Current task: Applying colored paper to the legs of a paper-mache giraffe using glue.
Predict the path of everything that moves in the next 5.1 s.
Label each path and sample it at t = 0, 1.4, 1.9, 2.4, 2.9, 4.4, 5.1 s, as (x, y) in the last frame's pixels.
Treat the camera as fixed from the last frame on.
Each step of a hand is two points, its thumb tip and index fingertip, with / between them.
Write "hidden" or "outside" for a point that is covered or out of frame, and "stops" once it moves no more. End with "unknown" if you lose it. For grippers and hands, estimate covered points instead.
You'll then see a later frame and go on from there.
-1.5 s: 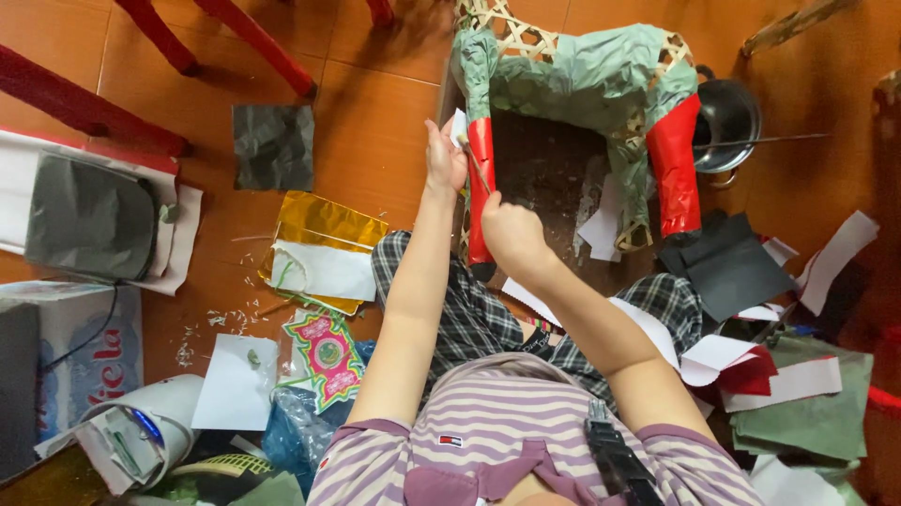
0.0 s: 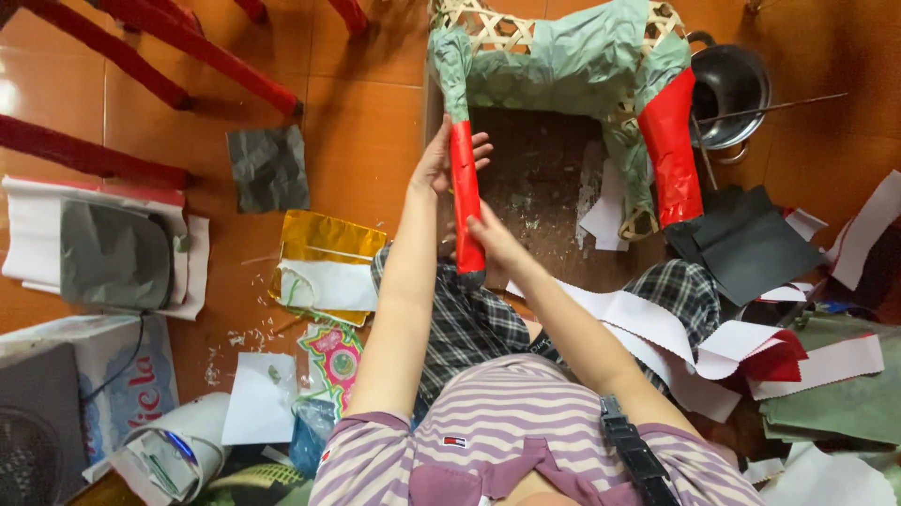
paper-mache giraffe with bamboo frame: (556, 67) (556, 87) (441, 52) (484, 83) (472, 92) (519, 150) (528, 156)
black paper sheet: (753, 250) (753, 250) (753, 250) (748, 262) (752, 260) (554, 233) (522, 240)
left hand: (442, 116)/(464, 125) (374, 193)/(400, 166) (497, 196)/(463, 152) (482, 196)/(477, 182) (492, 265)/(488, 268) (507, 251)/(514, 247) (494, 247)/(501, 250)
right hand: (463, 221)/(465, 196) (564, 158)/(534, 145) (647, 255)/(649, 244) (679, 251)/(711, 235) (717, 241)/(710, 239) (721, 233)/(746, 216) (515, 302)/(516, 273)

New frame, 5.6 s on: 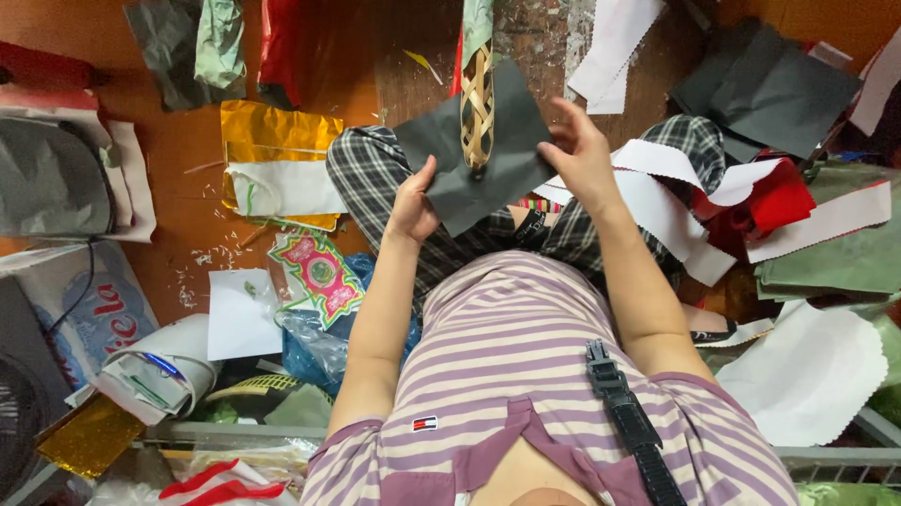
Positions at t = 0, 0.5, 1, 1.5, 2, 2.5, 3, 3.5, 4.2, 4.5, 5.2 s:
black paper sheet: (479, 148) (451, 149) (456, 143) (471, 145) (494, 146) (495, 144) (476, 141) (477, 149) (472, 149) (468, 145) (474, 142)
left hand: (428, 159)/(448, 158) (412, 167)/(465, 153) (467, 142)/(443, 134) (473, 122)/(455, 94) (492, 129)/(463, 85) (490, 133)/(475, 93) (490, 131)/(475, 106) (486, 127)/(480, 100) (487, 122)/(489, 113) (482, 114)/(486, 104) (483, 116)/(477, 97)
right hand: (538, 150)/(554, 93) (482, 153)/(482, 152) (477, 123)/(480, 121) (478, 124)/(472, 90) (521, 93)/(510, 81) (489, 152)/(488, 158) (482, 144)/(489, 130) (482, 129)/(494, 83) (476, 114)/(487, 49) (495, 109)/(496, 91) (571, 144)/(590, 147)

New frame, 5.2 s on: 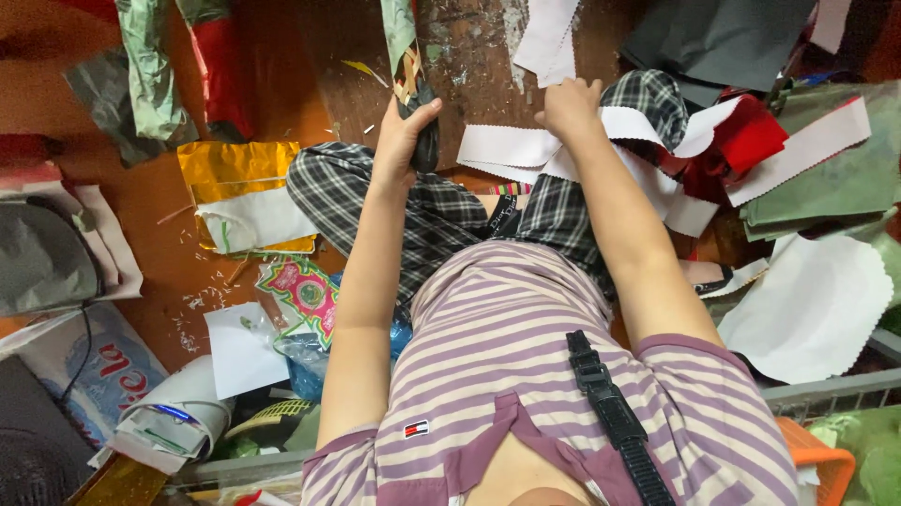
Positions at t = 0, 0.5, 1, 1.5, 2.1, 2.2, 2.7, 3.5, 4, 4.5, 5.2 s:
paper-mache giraffe with bamboo frame: (400, 28) (405, 25) (391, 3) outside outside outside outside outside (411, 42) stops
black paper sheet: (424, 134) (430, 136) (425, 142) (425, 129) (418, 127) (427, 125) (424, 140) (443, 147) (439, 182) stops
red paper strip with white back: (626, 124) (606, 130) (610, 141) (599, 150) (503, 137) (600, 76) outside outside (572, 122) (496, 155) (520, 140)
left hand: (433, 106)/(425, 88) (430, 95)/(428, 89) (385, 97)/(396, 90) (469, 157)/(459, 140) (463, 183)/(463, 180) (427, 183)/(432, 185) (451, 124)/(465, 138) (455, 138)/(450, 115) (371, 161)/(410, 153) (399, 140)/(407, 148) (414, 147)/(402, 135)
right hand: (538, 118)/(557, 117) (504, 134)/(509, 133) (519, 111)/(510, 84) (480, 126)/(476, 116) (494, 100)/(492, 97) (590, 1)/outside outside outside (437, 154)/(413, 141) (477, 171)/(456, 197) (483, 149)/(493, 135)

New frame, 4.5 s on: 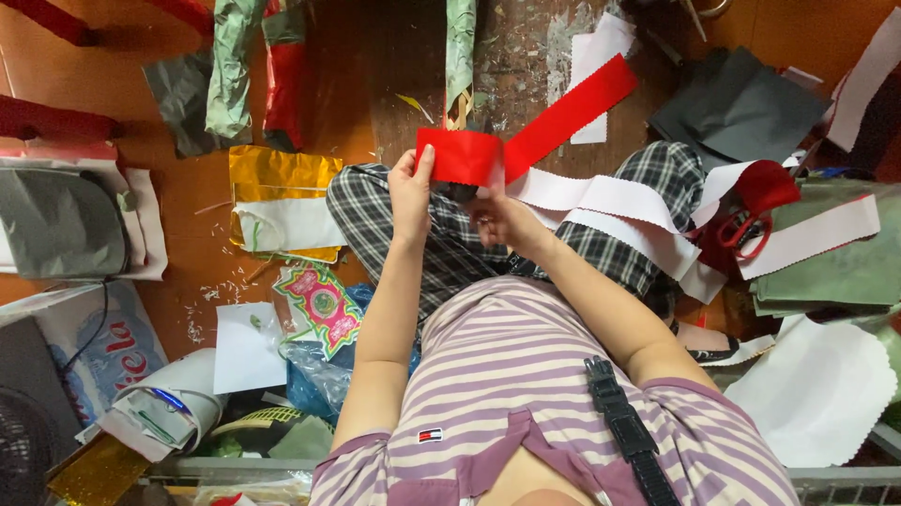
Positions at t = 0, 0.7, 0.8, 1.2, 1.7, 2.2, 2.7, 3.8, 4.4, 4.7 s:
paper-mache giraffe with bamboo frame: (460, 42) (460, 42) (460, 42) (462, 64) (462, 61) (474, 59) (475, 62) (483, 63) (482, 65) (490, 59)
black paper sheet: (458, 191) (458, 191) (458, 191) (462, 192) (468, 193) (474, 194) hidden hidden (478, 204) (482, 204)
red paper strip with white back: (521, 145) (537, 139) (536, 139) (534, 138) (528, 145) (537, 133) (538, 135) (543, 140) (542, 134) (424, 137)
left hand: (428, 144)/(434, 153) (440, 154)/(430, 142) (438, 157)/(435, 134) (479, 163)/(443, 132) (488, 159)/(445, 127) (481, 160)/(463, 132) (495, 186)/(463, 135) (490, 173)/(479, 154) (461, 165)/(453, 138) (419, 151)/(366, 125)
right hand: (495, 182)/(472, 205) (503, 164)/(513, 153) (503, 166)/(512, 154) (505, 163)/(512, 152) (505, 175)/(495, 180) (516, 161)/(518, 131) (524, 150)/(533, 157) (476, 171)/(500, 131) (459, 163)/(462, 151) (461, 161)/(468, 149)

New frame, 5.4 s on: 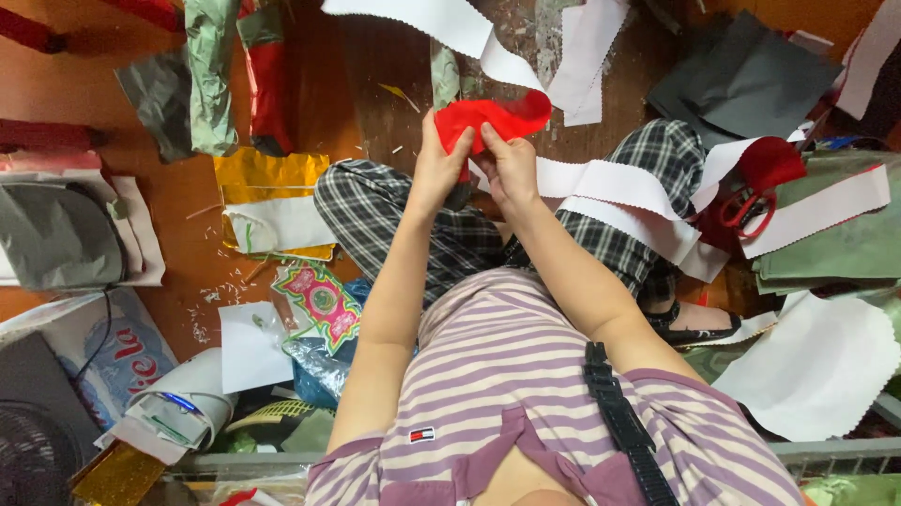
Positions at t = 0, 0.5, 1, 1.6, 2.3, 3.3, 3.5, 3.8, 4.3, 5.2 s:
paper-mache giraffe with bamboo frame: (445, 70) (446, 71) (451, 78) (447, 43) (436, 15) outside outside outside outside outside
black paper sheet: (459, 195) (462, 198) (458, 210) (456, 210) (431, 204) (442, 207) (438, 205) (425, 209) (444, 224) (429, 216)
red paper strip with white back: (507, 91) (473, 97) (424, 92) (435, 139) (486, 90) (444, 166) (484, 47) (455, 60) (442, 123) (432, 107)
left hand: (478, 130)/(437, 102) (478, 146)/(439, 106) (453, 156)/(390, 115) (384, 1)/outside (460, 117)/(424, 80) outside (463, 47)/outside (462, 84)/(422, 38) (433, 40)/outside (456, 40)/(430, 12)
right hand: (488, 123)/(485, 135) (473, 127)/(463, 124) (447, 94)/(438, 108) (430, 137)/(455, 85) (469, 110)/(466, 137) (446, 81)/(446, 57) (473, 63)/(466, 78) (467, 74)/(459, 102) (436, 39)/(436, 35) (465, 21)/outside

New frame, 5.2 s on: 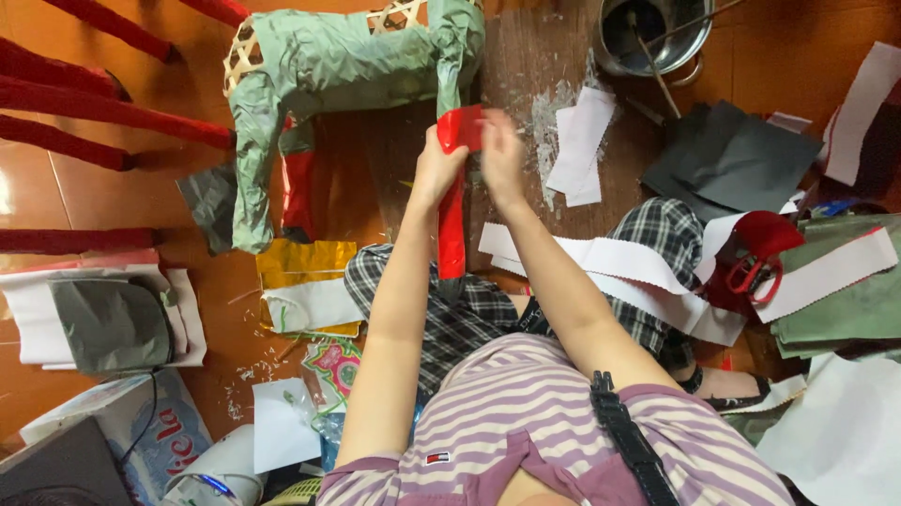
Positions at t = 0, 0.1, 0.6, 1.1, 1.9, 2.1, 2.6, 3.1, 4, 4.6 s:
wooden glue stick: (656, 70) (656, 70) (656, 70) (644, 50) (451, 154) (446, 157) (519, 66) (649, 65) stops
left hand: (471, 144)/(449, 124) (472, 142)/(446, 114) (431, 113)/(389, 73) (445, 121)/(414, 83) (389, 112)/(420, 91) (379, 116)/(419, 93) (382, 111)/(419, 82) (406, 107)/(438, 81) (475, 154)/(428, 110) (464, 147)/(413, 106)
right hand: (478, 130)/(490, 110) (438, 114)/(446, 114) (437, 100)/(441, 102) (660, 74)/(658, 72) (500, 188)/(485, 170) (501, 186)/(486, 173) (558, 120)/(561, 147) (480, 97)/(498, 121) (456, 99)/(462, 111) (460, 100)/(436, 116)

